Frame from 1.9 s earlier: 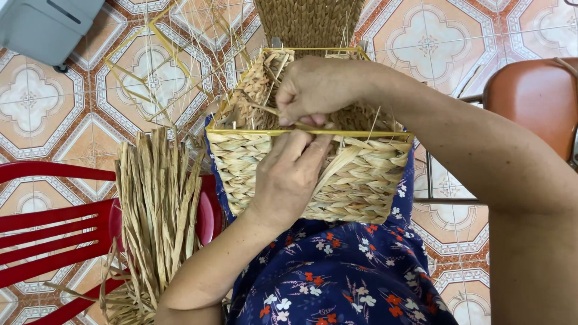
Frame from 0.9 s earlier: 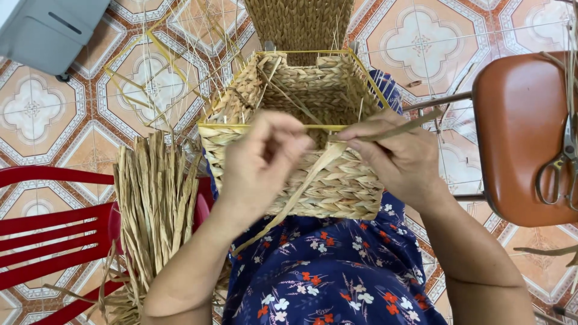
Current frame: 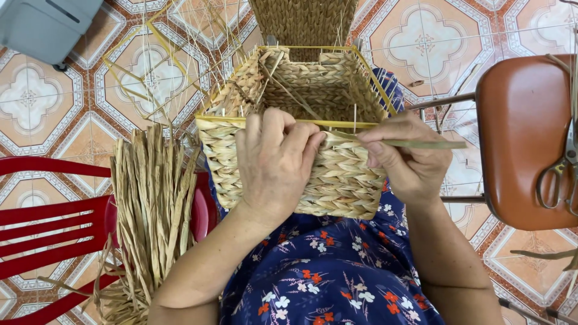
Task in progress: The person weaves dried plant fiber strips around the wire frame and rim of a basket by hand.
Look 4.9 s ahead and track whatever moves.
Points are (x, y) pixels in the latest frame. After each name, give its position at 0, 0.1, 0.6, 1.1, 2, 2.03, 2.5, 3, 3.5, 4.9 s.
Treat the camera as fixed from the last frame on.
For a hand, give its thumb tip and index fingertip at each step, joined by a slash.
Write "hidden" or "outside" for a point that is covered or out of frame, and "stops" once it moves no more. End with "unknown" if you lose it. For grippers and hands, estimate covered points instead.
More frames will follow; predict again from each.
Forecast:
woven basket with yellow wire frame: (294, 134) (295, 133) (302, 131) (304, 135) (296, 133) (296, 133) (299, 133) (295, 128) (300, 131) (306, 127)
long dried fiber strip: (332, 139) (329, 137) (201, 181) (205, 180) (345, 87) (346, 90) (339, 101) (332, 113) (359, 137) (416, 194)
short dried fiber strip: (406, 144) (401, 149) (372, 173) (374, 182) (363, 193) (361, 194) (393, 164) (305, 180) (332, 181) (337, 183)
left hand: (324, 136)/(314, 135) (322, 131)/(309, 129) (333, 155)/(340, 137) (332, 159)/(341, 140) (344, 149)/(343, 139) (344, 150)/(343, 140) (346, 147)/(345, 137) (336, 150)/(326, 146) (340, 158)/(331, 145) (335, 146)/(342, 138)
right hand: (370, 139)/(368, 135) (374, 145)/(373, 140) (438, 88)/(426, 92) (341, 142)/(330, 129) (357, 84)/(359, 78) (354, 90)/(353, 84) (354, 125)/(342, 118) (369, 112)/(361, 80) (364, 135)/(358, 129) (464, 221)/(453, 217)

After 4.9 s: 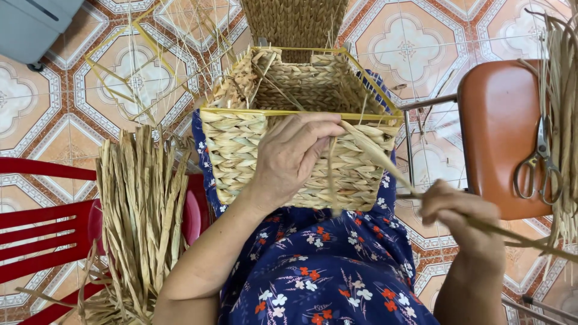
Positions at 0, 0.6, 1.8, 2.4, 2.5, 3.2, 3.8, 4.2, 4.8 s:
woven basket with yellow wire frame: (298, 126) (297, 130) (297, 130) (297, 128) (296, 127) (311, 137) (289, 139) stops
long dried fiber strip: (406, 185) (390, 238) (384, 240) (381, 228) (381, 228) (369, 220) (372, 200) stops
short dried fiber strip: (331, 176) (375, 162) (387, 140) (383, 137) (382, 137) (394, 147) (388, 133) stops
wide dried fiber strip: hidden hidden hidden hidden hidden hidden hidden (165, 221) (137, 170)
left hand: (330, 137)/(338, 128) (342, 138)/(348, 128) (355, 134)/(362, 131) (317, 162)/(317, 150) (317, 161)/(318, 149) (363, 150)/(348, 146) (119, 156)/(125, 158) (179, 214)/(167, 222) (135, 201)/(134, 197)
right hand: (452, 212)/(441, 208) (395, 156)/(388, 133) (406, 143)/(414, 149) (403, 137)/(407, 139) (403, 137)/(406, 139) (436, 140)/(438, 150) (495, 146)/(479, 150) (478, 147)/(468, 163) (492, 160)/(481, 176)

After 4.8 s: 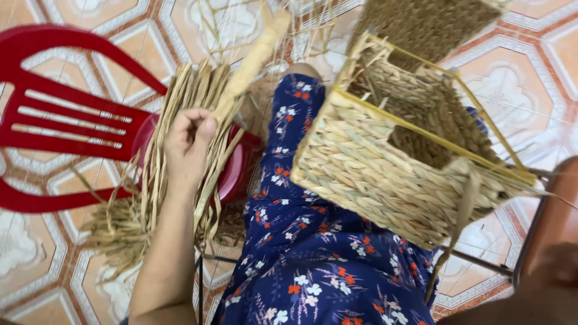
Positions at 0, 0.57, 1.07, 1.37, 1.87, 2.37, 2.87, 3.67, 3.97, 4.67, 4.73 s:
woven basket with yellow wire frame: (406, 140) (406, 140) (421, 130) (421, 135) (421, 132) (425, 130) (412, 131) (423, 126) (420, 125) (417, 128) (413, 128)
long dried fiber strip: (456, 230) (456, 230) (456, 230) (456, 230) (456, 230) (465, 215) (573, 250) (503, 188) (543, 188) outside outside
short dried fiber strip: (524, 188) (524, 188) (523, 182) (502, 186) (509, 186) (516, 185) (512, 191) (507, 200) (506, 191) hidden hidden
wide dried fiber strip: (230, 95) (468, 235) (575, 276) (553, 237) outside outside outside (561, 259) (541, 244) hidden hidden
left hand: (215, 123)/(214, 119) (376, 215)/(380, 209) (477, 175)/(499, 154) (470, 181)/(483, 171) (465, 185)/(474, 183) (485, 176)/(497, 163) (473, 172)/(481, 167) (506, 184)/(516, 183) (481, 180)/(496, 158) (497, 202)/(509, 188) (501, 194)/(508, 180)
right hand: outside/(563, 270) (576, 272)/(560, 257) unknown

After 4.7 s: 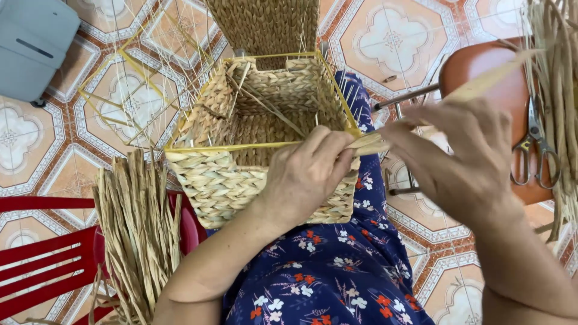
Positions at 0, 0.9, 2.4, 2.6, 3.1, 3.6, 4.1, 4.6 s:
long dried fiber strip: (470, 90) (367, 106) (372, 90) (373, 93) (442, 117) (405, 216) (320, 188) (287, 216)
wide dried fiber strip: hidden (350, 159) (351, 204) (354, 204) (361, 173) (364, 175) (362, 184) (362, 184)
left hand: (355, 154)/(351, 142) (347, 172)/(348, 157) (344, 161)/(345, 148) (348, 158)/(343, 148) (345, 139)/(338, 127) (343, 140)/(342, 127) (320, 136)/(341, 121) (314, 140)/(346, 120)
right hand: (395, 146)/(391, 138) (356, 148)/(362, 143) (361, 135)/(351, 127) (359, 134)/(351, 124) (366, 114)/(365, 115) (377, 123)/(376, 121) (390, 119)/(389, 110) (401, 120)/(401, 110)

